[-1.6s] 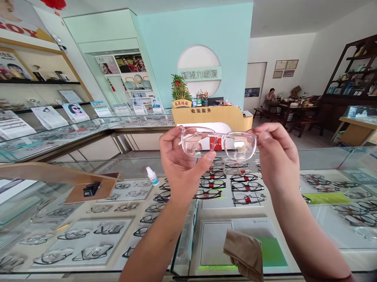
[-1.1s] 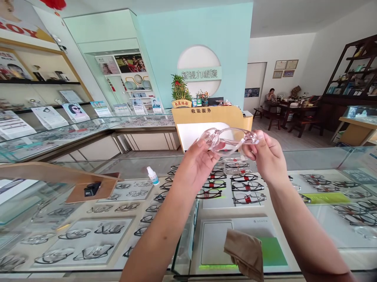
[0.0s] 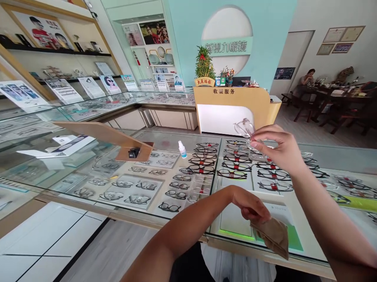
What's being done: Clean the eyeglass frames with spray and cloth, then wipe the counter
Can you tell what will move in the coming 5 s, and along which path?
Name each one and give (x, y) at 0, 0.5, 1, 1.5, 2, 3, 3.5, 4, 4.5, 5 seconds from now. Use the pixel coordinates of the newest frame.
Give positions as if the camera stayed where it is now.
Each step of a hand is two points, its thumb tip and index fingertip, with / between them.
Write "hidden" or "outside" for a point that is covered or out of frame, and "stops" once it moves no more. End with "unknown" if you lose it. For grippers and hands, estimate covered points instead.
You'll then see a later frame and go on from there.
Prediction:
clear-framed eyeglasses: (246, 130) (208, 138) (203, 141) (209, 139) stops
beige cleaning cloth: (272, 234) (267, 234) (261, 233) (271, 232) (279, 232) (270, 223) stops
left hand: (271, 222)/(258, 225) (263, 222)/(253, 224) (260, 225)/(252, 225) (264, 224)/(260, 229) (283, 253)/(261, 243) (249, 249)/(241, 244) (234, 236)/(227, 209) (228, 230)/(225, 209) (225, 227)/(223, 207) (228, 230)/(223, 208)
right hand: (251, 144)/(251, 143) (211, 140)/(213, 140) (202, 140)/(208, 142) (282, 166)/(281, 169) outside unknown

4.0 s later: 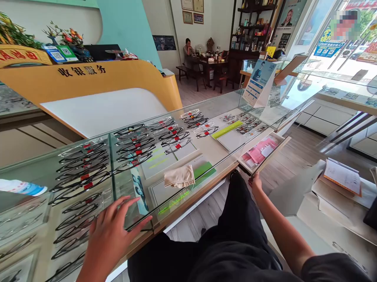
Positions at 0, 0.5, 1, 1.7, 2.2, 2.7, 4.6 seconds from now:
glass-fronted display drawer: (266, 152) (264, 161) stops
dark eyeglasses with red tag: (207, 132) (207, 132) (207, 132) (212, 138) (212, 139) (212, 138) (232, 142)
right hand: (252, 172)/(252, 173) (237, 180)/(235, 181) (208, 131)/(206, 132) (208, 134)/(210, 135) (213, 142)/(212, 137) (214, 138)/(212, 138) (237, 142)/(236, 144)

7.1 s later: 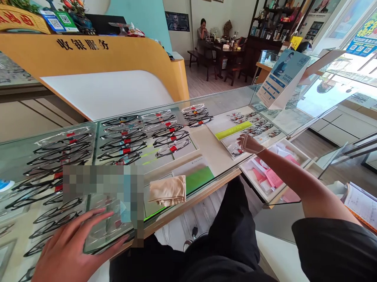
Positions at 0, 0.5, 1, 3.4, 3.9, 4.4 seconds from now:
dark eyeglasses with red tag: (200, 121) (200, 121) (199, 122) (233, 137) (232, 138) (230, 139)

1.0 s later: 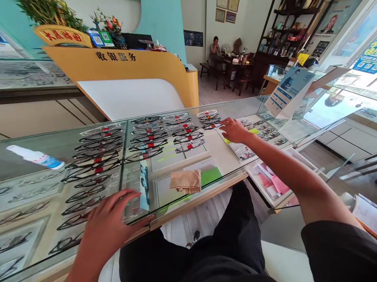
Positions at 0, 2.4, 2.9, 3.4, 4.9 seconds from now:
dark eyeglasses with red tag: (213, 125) (241, 141) (240, 142) stops
right hand: (224, 135)/(220, 133) (245, 149)/(244, 150) (246, 146)/(243, 146) (284, 178)/(282, 185) (204, 123)/(203, 118)

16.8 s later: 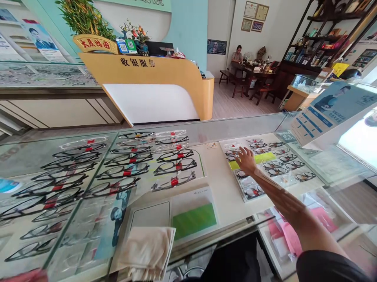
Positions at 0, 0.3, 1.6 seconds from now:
glass-fronted display drawer: (303, 227) (303, 227) (299, 216)
right hand: (236, 158)/(236, 154) (251, 177)/(250, 166) (314, 192)/(315, 185)

